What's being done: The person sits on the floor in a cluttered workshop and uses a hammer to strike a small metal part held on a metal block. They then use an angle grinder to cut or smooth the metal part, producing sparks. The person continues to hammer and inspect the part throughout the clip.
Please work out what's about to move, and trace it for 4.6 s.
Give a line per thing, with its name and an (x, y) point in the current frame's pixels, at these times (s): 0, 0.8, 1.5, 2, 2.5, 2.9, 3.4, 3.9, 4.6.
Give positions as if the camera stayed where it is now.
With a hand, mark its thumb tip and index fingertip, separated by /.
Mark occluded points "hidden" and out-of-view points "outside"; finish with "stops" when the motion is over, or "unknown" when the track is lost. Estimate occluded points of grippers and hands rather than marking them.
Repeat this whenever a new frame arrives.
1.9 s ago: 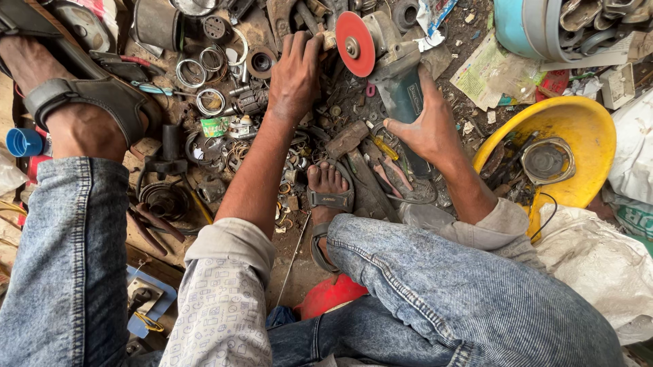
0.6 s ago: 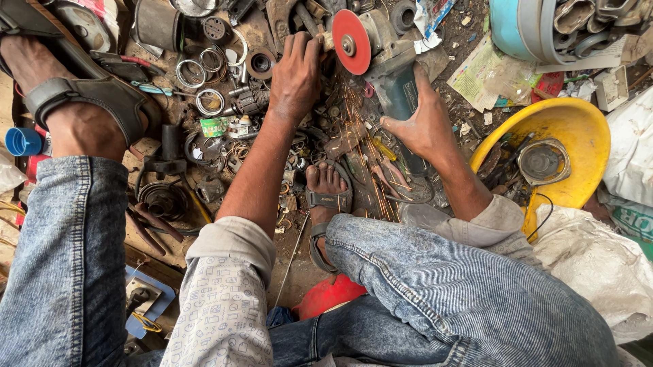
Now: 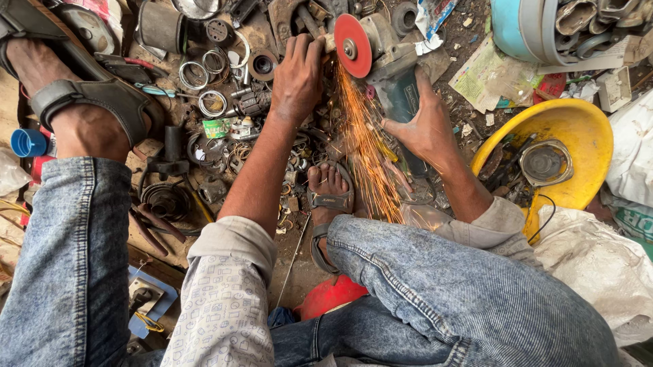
angle grinder with red disc: (393, 81) (391, 82) (391, 77) (391, 76) (390, 75) (390, 73) (391, 73) (391, 76) (429, 88)
right hand: (384, 122)/(414, 64) (383, 122)/(419, 62) (384, 121)/(415, 61) (383, 118)/(417, 58) (383, 119)/(418, 59) (383, 117)/(417, 56) (384, 117)/(421, 58) (384, 119)/(420, 57) (406, 128)/(430, 79)

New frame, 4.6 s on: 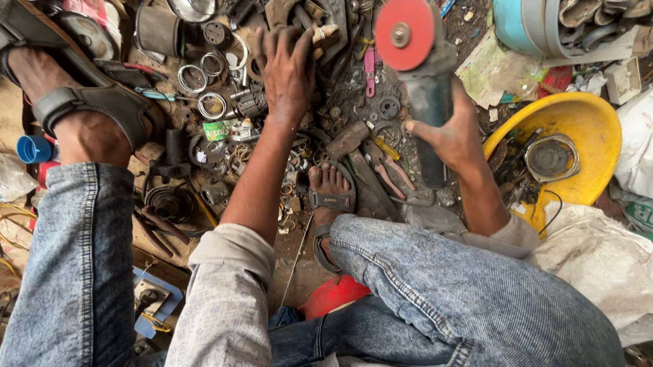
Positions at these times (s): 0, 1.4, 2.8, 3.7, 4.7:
angle grinder with red disc: (428, 87) (454, 85) (455, 87) (444, 89) (444, 89)
left hand: (315, 53)/(307, 33) (418, 201)/(438, 189) (307, 64)/(289, 36) (255, 104)/(244, 89) (309, 53)/(285, 23)
right hand: (408, 127)/(430, 77) (441, 118)/(430, 96) (442, 102)/(468, 87) (289, 145)/(286, 138) (389, 53)/(393, 32)

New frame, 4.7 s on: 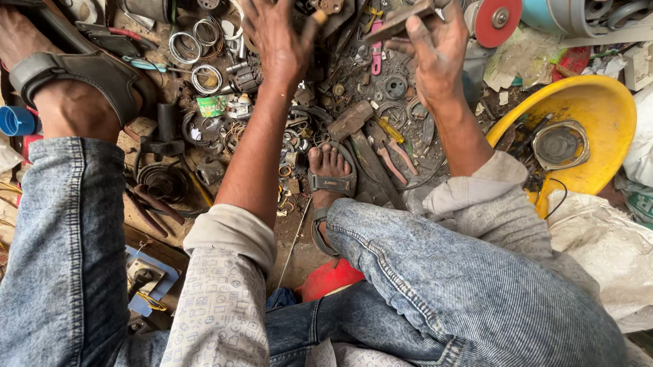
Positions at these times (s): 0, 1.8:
small metal part: (331, 5) (317, 13)
left hand: (320, 22)/outside (324, 42)/outside

